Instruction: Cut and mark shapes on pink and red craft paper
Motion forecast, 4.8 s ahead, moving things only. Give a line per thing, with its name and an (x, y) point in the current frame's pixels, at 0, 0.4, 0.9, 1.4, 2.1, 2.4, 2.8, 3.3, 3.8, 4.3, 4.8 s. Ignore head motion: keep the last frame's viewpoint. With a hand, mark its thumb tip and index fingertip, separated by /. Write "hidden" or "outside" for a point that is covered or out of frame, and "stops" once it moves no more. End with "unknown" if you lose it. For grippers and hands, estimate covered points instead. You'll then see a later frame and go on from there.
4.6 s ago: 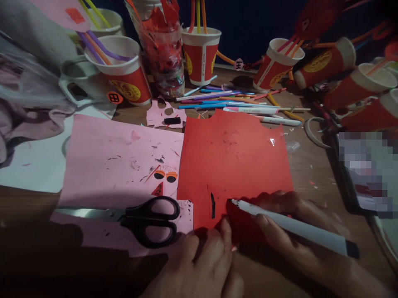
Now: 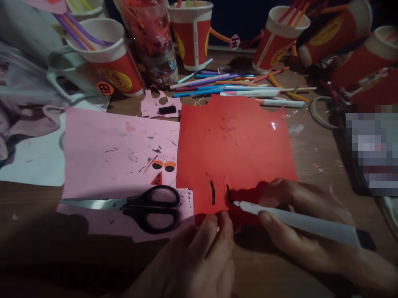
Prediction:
white marker with black tip: (302, 222) (303, 224) (324, 247) (352, 280) (308, 265) (305, 261) (303, 260) (300, 258) (302, 255) (302, 260) (307, 257)
left hand: (234, 284)/(228, 238) (225, 271)/(226, 234) (235, 271)/(233, 239) (241, 276)/(234, 238) (241, 273)/(230, 238) (243, 277)/(232, 235) stops

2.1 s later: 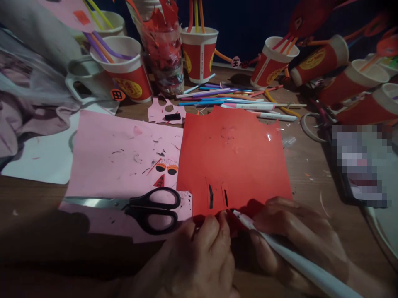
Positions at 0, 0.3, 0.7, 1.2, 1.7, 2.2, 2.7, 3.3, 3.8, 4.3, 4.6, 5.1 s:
white marker with black tip: (297, 262) (295, 258) (293, 258) (291, 256) (292, 253) (292, 258) (296, 255) (301, 261) (308, 262) (310, 249) (286, 202) (274, 197)
narrow red paper strip with black stripe: (227, 202) (226, 202) (227, 202) (226, 202) (227, 202) (227, 202) (226, 203) (226, 204) (226, 203) (226, 202) (226, 202) (225, 214)
left hand: (237, 276)/(227, 241) (238, 280)/(229, 238) (238, 281)/(228, 240) (238, 279)/(228, 239) (237, 279)/(228, 240) (237, 277)/(228, 240) (239, 280)/(229, 242) (237, 271)/(227, 243) (237, 277)/(225, 247) (236, 281)/(224, 247) (234, 287)/(221, 253) (230, 291)/(228, 249)
right hand: (259, 224)/(258, 237) (254, 223)/(255, 233) (253, 223)/(251, 232) (253, 223)/(251, 231) (253, 221)/(253, 231) (257, 227)/(251, 233) (251, 223)/(250, 228) (258, 226)/(258, 236) (260, 227)/(264, 239) (265, 219)/(264, 223) (260, 212)/(255, 184) (251, 215)/(248, 187)

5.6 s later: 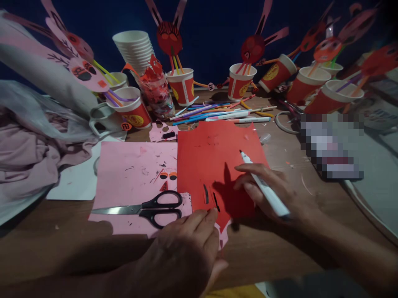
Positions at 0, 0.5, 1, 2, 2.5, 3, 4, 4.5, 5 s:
white marker with black tip: (264, 186) (272, 207) (261, 215) (255, 208) (253, 205) (251, 205) (251, 205) (252, 205) (256, 202)
left hand: (224, 257)/(220, 237) (231, 253)/(224, 232) (233, 254)/(223, 229) (233, 257)/(223, 230) (234, 255)/(223, 232) (233, 255)/(222, 233) (232, 252)/(222, 230) (233, 256)/(225, 231) (236, 257)/(225, 231)
right hand: (249, 187)/(236, 172) (248, 201)/(243, 202) (240, 208)/(241, 213) (234, 204)/(233, 207) (233, 201)/(234, 203) (231, 202)/(229, 202) (232, 201)/(230, 203) (232, 203)/(231, 203) (237, 197)/(237, 200)

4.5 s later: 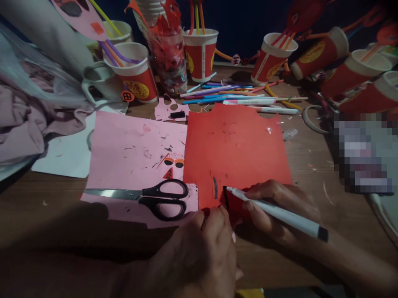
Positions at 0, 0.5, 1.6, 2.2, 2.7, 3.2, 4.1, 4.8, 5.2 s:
white marker with black tip: (276, 212) (284, 211) (317, 176) (287, 167) (274, 177) (241, 174) (251, 163) (236, 186) (244, 177)
narrow red paper strip with black stripe: (226, 198) (226, 197) (226, 197) (230, 202) stops
left hand: (241, 259)/(234, 231) (243, 261)/(234, 231) (239, 262)/(234, 228) (223, 232)/(224, 235) (208, 226)/(214, 233) (200, 206)/(206, 220) (197, 208)/(207, 219) (200, 206)/(211, 210) (195, 205)/(206, 213)
right hand: (249, 205)/(250, 206) (257, 200)/(259, 204) (288, 169)/(279, 153) (270, 173)/(263, 157) (252, 203)/(250, 171) (239, 205)/(223, 173) (244, 181)/(229, 163) (242, 202)/(220, 189) (247, 202)/(222, 183)

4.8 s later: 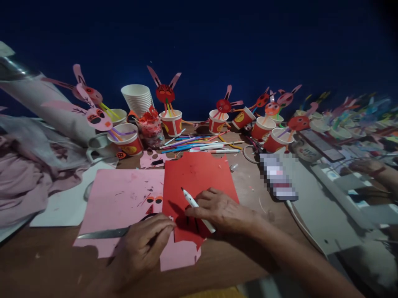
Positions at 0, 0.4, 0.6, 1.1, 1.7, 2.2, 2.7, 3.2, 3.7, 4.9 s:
white marker with black tip: (198, 210) (202, 203) (199, 205) (200, 207) (208, 198) (209, 200) (218, 182) (206, 184) (202, 182) (208, 175)
narrow red paper strip with black stripe: (197, 225) (195, 223) (195, 223) (191, 227) (189, 219) (193, 220) (183, 207) (183, 208) (183, 205) (190, 190)
left hand: (170, 226)/(178, 229) (165, 224)/(173, 229) (166, 218)/(174, 225) (179, 205)/(186, 214) (177, 200)/(184, 207) (193, 215)/(188, 227) (183, 207)/(185, 215) (180, 207)/(185, 215) (180, 202)/(188, 214) (184, 218)/(190, 212)
right hand: (202, 222)/(186, 214) (206, 221)/(187, 209) (206, 224)/(183, 213) (206, 223)/(188, 214) (205, 221)/(190, 202) (207, 226)/(191, 203) (207, 194)/(203, 178) (189, 186)/(190, 177) (186, 188)/(189, 179) (202, 179)/(196, 170)

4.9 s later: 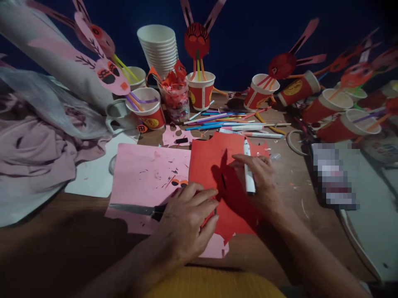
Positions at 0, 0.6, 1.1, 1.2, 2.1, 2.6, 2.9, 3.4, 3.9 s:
white marker with black tip: (249, 168) (274, 204) (264, 198) (263, 196) (260, 197) (259, 194) (260, 196) (261, 195) (264, 196)
left hand: (215, 213)/(222, 207) (229, 208)/(224, 194) (227, 202)/(225, 191) stops
right hand: (239, 171)/(233, 159) (253, 197)/(254, 195) (246, 189)/(248, 193) (245, 188)/(247, 192) (240, 189)/(245, 192) (240, 188)/(243, 189) (242, 188)/(244, 190) (242, 188)/(245, 189) (245, 188)/(247, 190)

